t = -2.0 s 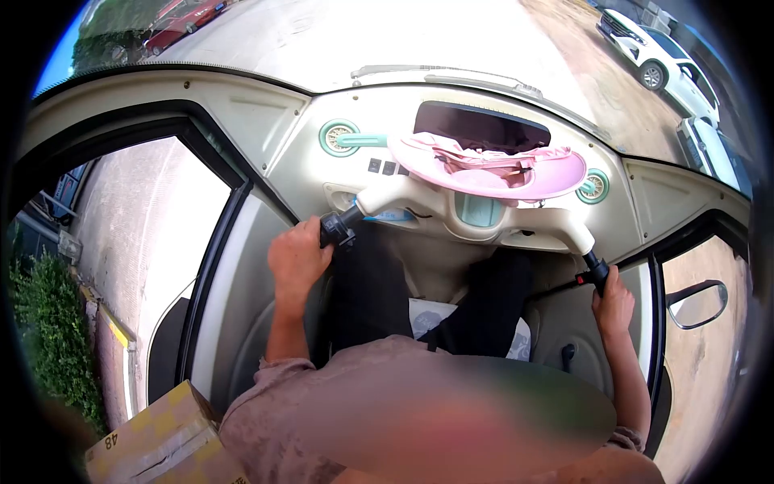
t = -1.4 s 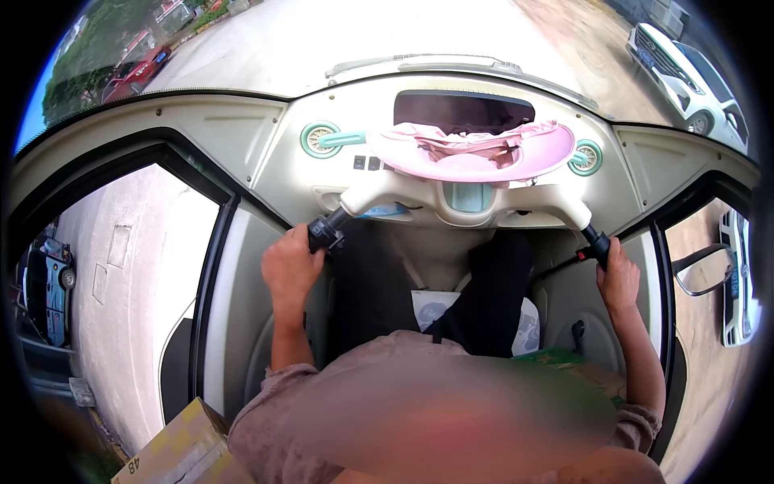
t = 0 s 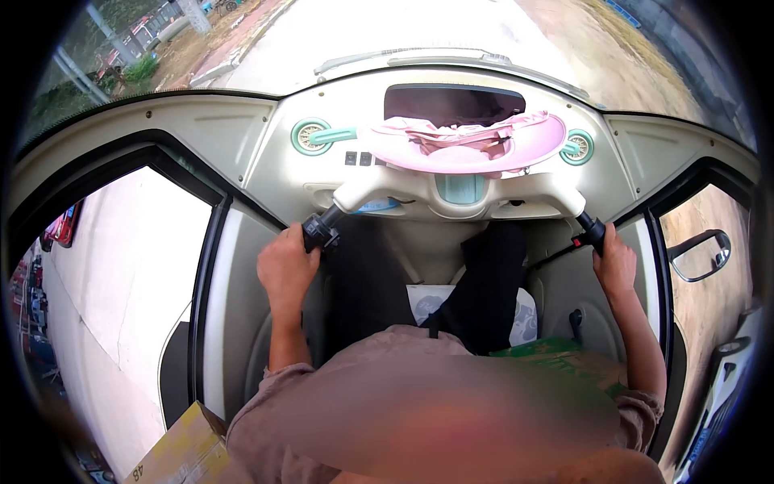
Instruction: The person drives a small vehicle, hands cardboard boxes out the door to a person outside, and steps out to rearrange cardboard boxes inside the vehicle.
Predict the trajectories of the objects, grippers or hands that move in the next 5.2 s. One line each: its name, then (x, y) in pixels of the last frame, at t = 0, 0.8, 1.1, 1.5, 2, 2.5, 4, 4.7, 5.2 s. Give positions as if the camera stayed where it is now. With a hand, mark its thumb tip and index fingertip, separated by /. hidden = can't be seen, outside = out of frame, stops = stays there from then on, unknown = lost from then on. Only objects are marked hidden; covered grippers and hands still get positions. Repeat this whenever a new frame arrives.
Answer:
cream handlebar with black grips: (460, 191) (478, 193) (479, 193) (472, 190) (464, 193) stops

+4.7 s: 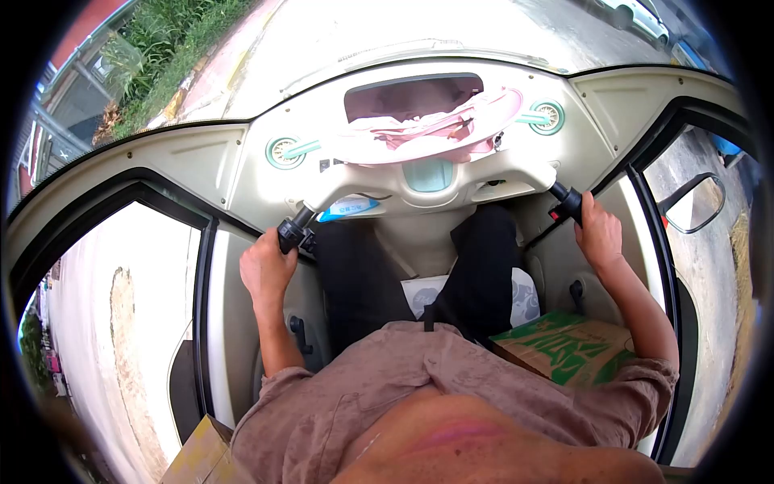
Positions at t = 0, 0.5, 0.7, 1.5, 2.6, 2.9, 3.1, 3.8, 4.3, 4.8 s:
right hand: (580, 224)/(586, 205) (581, 223)/(587, 204) (581, 222)/(586, 199) (581, 223)/(585, 201) (582, 214)/(586, 193) stops

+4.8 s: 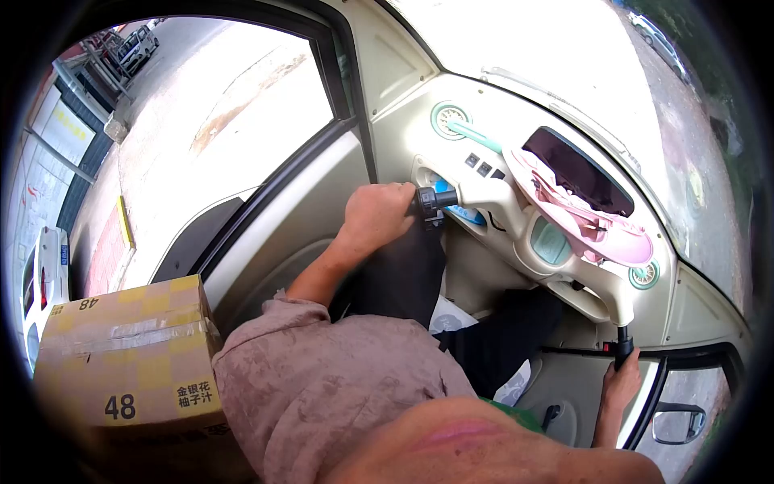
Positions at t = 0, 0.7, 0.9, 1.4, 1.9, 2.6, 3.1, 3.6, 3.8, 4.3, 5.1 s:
cream handlebar with black grips: (547, 244) (552, 240) (552, 243) (556, 247) (560, 248) (558, 252) (553, 255) (555, 258) (554, 259) (556, 254) (546, 246)

